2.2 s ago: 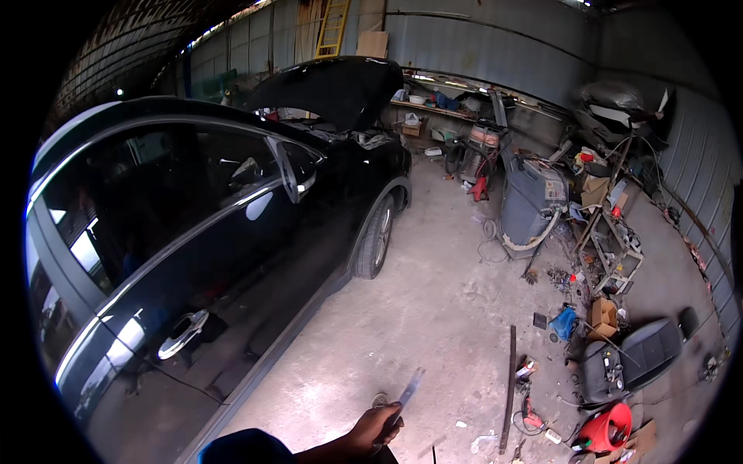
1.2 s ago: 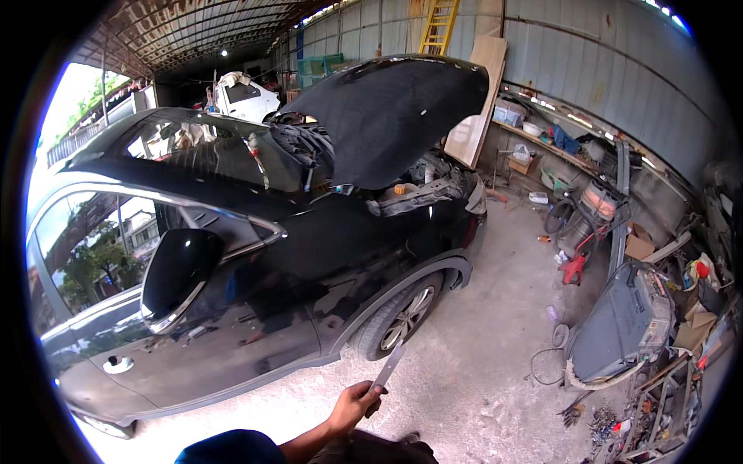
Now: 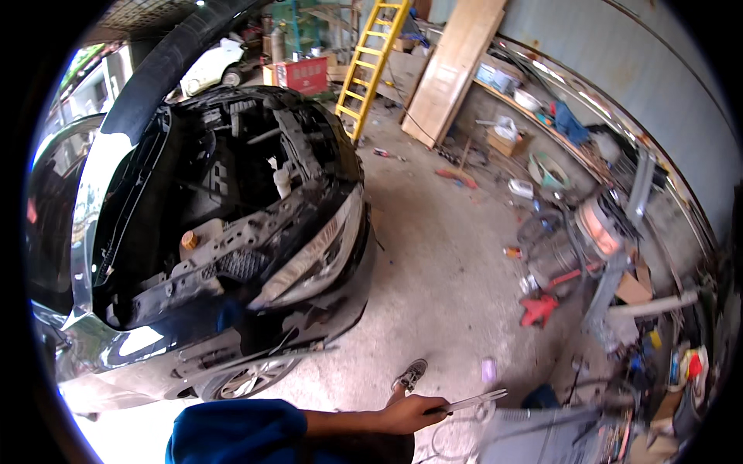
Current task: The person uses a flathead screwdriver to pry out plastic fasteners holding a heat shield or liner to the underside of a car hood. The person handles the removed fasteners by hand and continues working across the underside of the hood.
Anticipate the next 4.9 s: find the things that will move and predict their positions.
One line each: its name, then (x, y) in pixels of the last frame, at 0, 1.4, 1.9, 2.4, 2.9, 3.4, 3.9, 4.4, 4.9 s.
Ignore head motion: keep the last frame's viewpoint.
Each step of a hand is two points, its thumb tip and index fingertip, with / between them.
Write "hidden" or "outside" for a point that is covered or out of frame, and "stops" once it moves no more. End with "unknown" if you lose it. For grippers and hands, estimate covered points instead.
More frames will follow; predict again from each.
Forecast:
forked metal pry tool: (467, 404) (402, 116) (362, 101) (313, 83) (297, 91) (295, 86) (289, 87) (295, 91) (290, 102)
long dark screwdriver: hidden hidden (399, 109) (312, 79) (244, 87) (239, 95) hidden hidden hidden
green-handled hammer: (265, 136) (265, 136) (265, 136) (265, 136) (265, 136) (265, 136) (265, 136) (265, 136) (296, 138)
left hand: (446, 413)/(445, 409) (403, 120)/(400, 123) (366, 103)/(365, 105) (320, 84)/(321, 84) (305, 88)/(305, 89) (301, 83)/(300, 85) (296, 86)/(293, 89) (301, 88)/(296, 90) (296, 106)/(294, 109)
right hand: (421, 442)/(417, 443) (444, 204)/(444, 206) (401, 119)/(402, 121) (320, 82)/(317, 84) (254, 88)/(249, 89) (249, 96)/(244, 98) (271, 84)/(268, 83) (296, 90)/(293, 92) (283, 97)/(286, 99)

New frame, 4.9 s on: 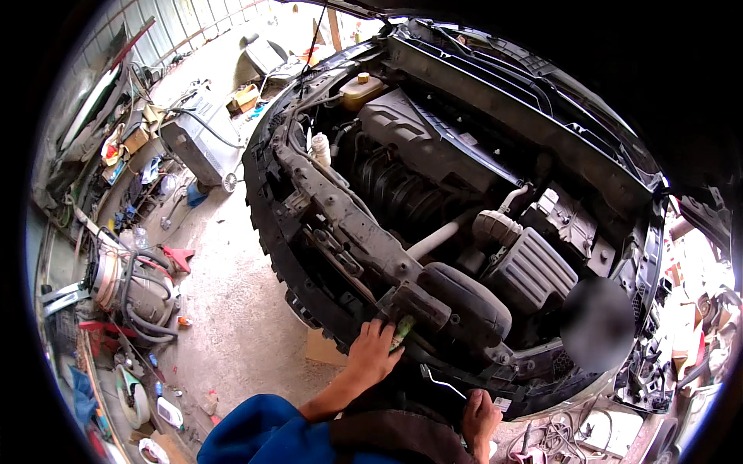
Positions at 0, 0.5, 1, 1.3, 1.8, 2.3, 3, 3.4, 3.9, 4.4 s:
forked metal pry tool: (450, 389) (457, 388) (461, 384) (456, 382) (451, 379) (454, 379) (454, 378) (455, 377) (577, 324) (657, 298)
green-handled hammer: (401, 333) (360, 284) (302, 227) (303, 223) (302, 231) stops
left hand: (402, 348)/(395, 324) (362, 297)/(354, 278) (309, 229)/(303, 214) (307, 229)/(300, 215) (346, 270)/(339, 256) (348, 267)/(339, 253) (349, 267)/(341, 254) (347, 269)/(338, 255) (354, 261)/(344, 239) (355, 191)/(355, 155)
right hand: (476, 392)/(472, 398) (482, 389)/(475, 394) (482, 387)/(478, 392) (480, 388)/(476, 394) (477, 385)/(474, 391) (479, 385)/(475, 393) (479, 385)/(475, 391) (480, 384)/(475, 393) (559, 354)/(553, 347) (644, 330)/(636, 310)

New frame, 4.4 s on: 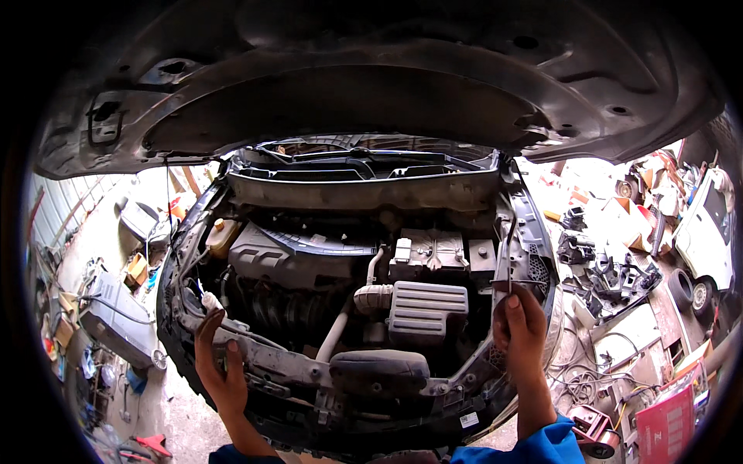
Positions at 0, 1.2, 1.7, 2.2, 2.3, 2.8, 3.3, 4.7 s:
forked metal pry tool: (510, 267) (313, 123) (307, 115) (328, 91) (329, 95) (348, 77) (350, 73) (398, 226)
left hand: (229, 341)/(219, 316) (290, 103)/(274, 71) (131, 173)/(119, 154) (122, 175)/(121, 169) (122, 177)/(122, 171) (102, 189)/(101, 182) (265, 85)/(284, 83) (281, 67)/(295, 70)
right hand: (512, 300)/(500, 289) (311, 149)/(322, 126) (309, 149)/(320, 128) (349, 112)/(350, 101) (351, 116)/(351, 101) (396, 95)/(361, 74) (405, 83)/(362, 67) (386, 194)/(392, 208)

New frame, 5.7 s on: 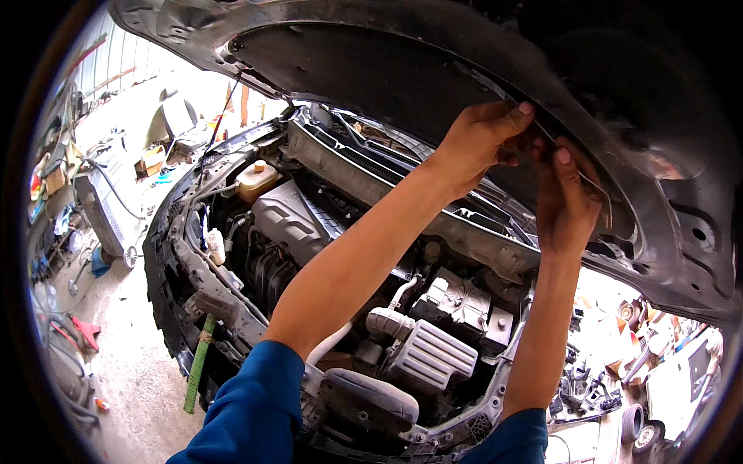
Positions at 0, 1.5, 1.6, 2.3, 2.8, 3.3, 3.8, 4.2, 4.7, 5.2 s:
forked metal pry tool: (541, 128) (531, 121) (531, 120) (529, 132) (511, 124) (498, 134) (486, 144) (493, 138) (531, 136) (522, 119)
left hand: (530, 107)/(537, 125) (525, 102)/(526, 121) (525, 102)/(526, 121) (514, 106)/(518, 116) (498, 94)/(510, 113) (440, 52)/(486, 72) (438, 50)/(475, 74) (436, 48)/(473, 78) (452, 56)/(473, 84) (455, 56)/(474, 94)
right hand: (567, 158)/(563, 141) (561, 153)/(555, 134) (561, 152)/(555, 133) (571, 204)/(561, 170) (532, 162)/(531, 154) (508, 171)/(507, 163) (489, 174)/(493, 154) (498, 173)/(499, 162) (556, 171)/(549, 186) (547, 146)/(541, 144)

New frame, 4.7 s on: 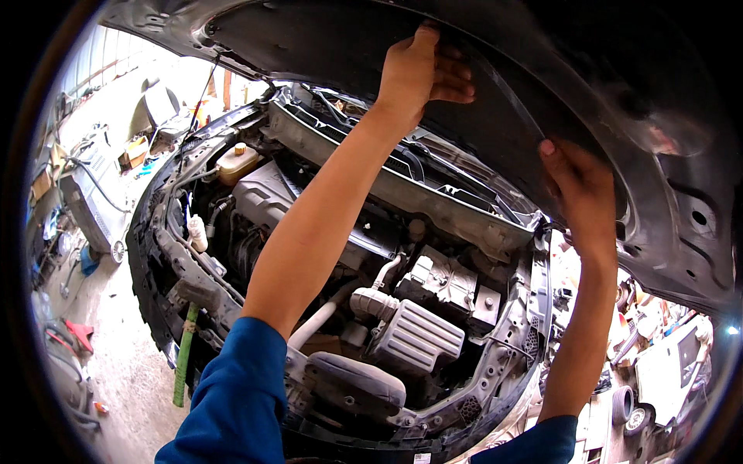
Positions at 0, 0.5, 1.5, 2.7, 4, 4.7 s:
forked metal pry tool: (518, 107) (509, 89) (505, 87) (469, 76) (450, 96) (441, 96)
left hand: (432, 23)/(455, 53) (435, 24)/(456, 63) (437, 17)/(446, 43) (431, 19)/(435, 42) (426, 17)/(462, 53) (427, 21)/(460, 51)
right hand: (545, 144)/(538, 160) (535, 117)/(529, 117) (527, 126)/(530, 112) (468, 102)/(460, 111) (443, 135)/(435, 146) (423, 142)/(415, 160)

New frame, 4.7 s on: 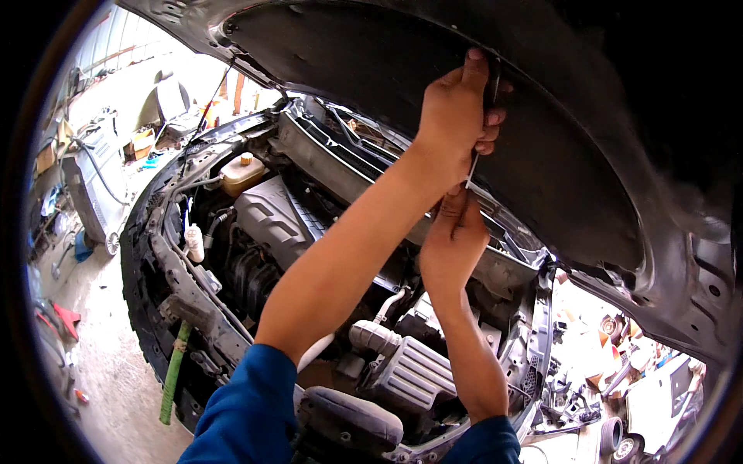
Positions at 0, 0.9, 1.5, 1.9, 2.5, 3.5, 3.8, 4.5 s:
forked metal pry tool: (482, 139) (525, 129) (512, 136) (499, 131) (474, 121) (402, 424) (438, 454) (554, 414)
small black plastic fastener: hidden hidden hidden hidden hidden (385, 332) (457, 399) (577, 334)
left hand: (478, 52)/(507, 91) (458, 38)/(513, 79) (461, 39)/(508, 74) (449, 36)/(504, 70) (456, 27)/(497, 84) (342, 296)/(408, 306) (419, 365)/(483, 380) (568, 326)/(580, 332)
right hand: (455, 187)/(442, 203) (537, 173)/(534, 181) (514, 166)/(513, 180) (494, 160)/(490, 172) (459, 149)/(439, 167) (406, 452)/outside outside (537, 452)/(544, 434)

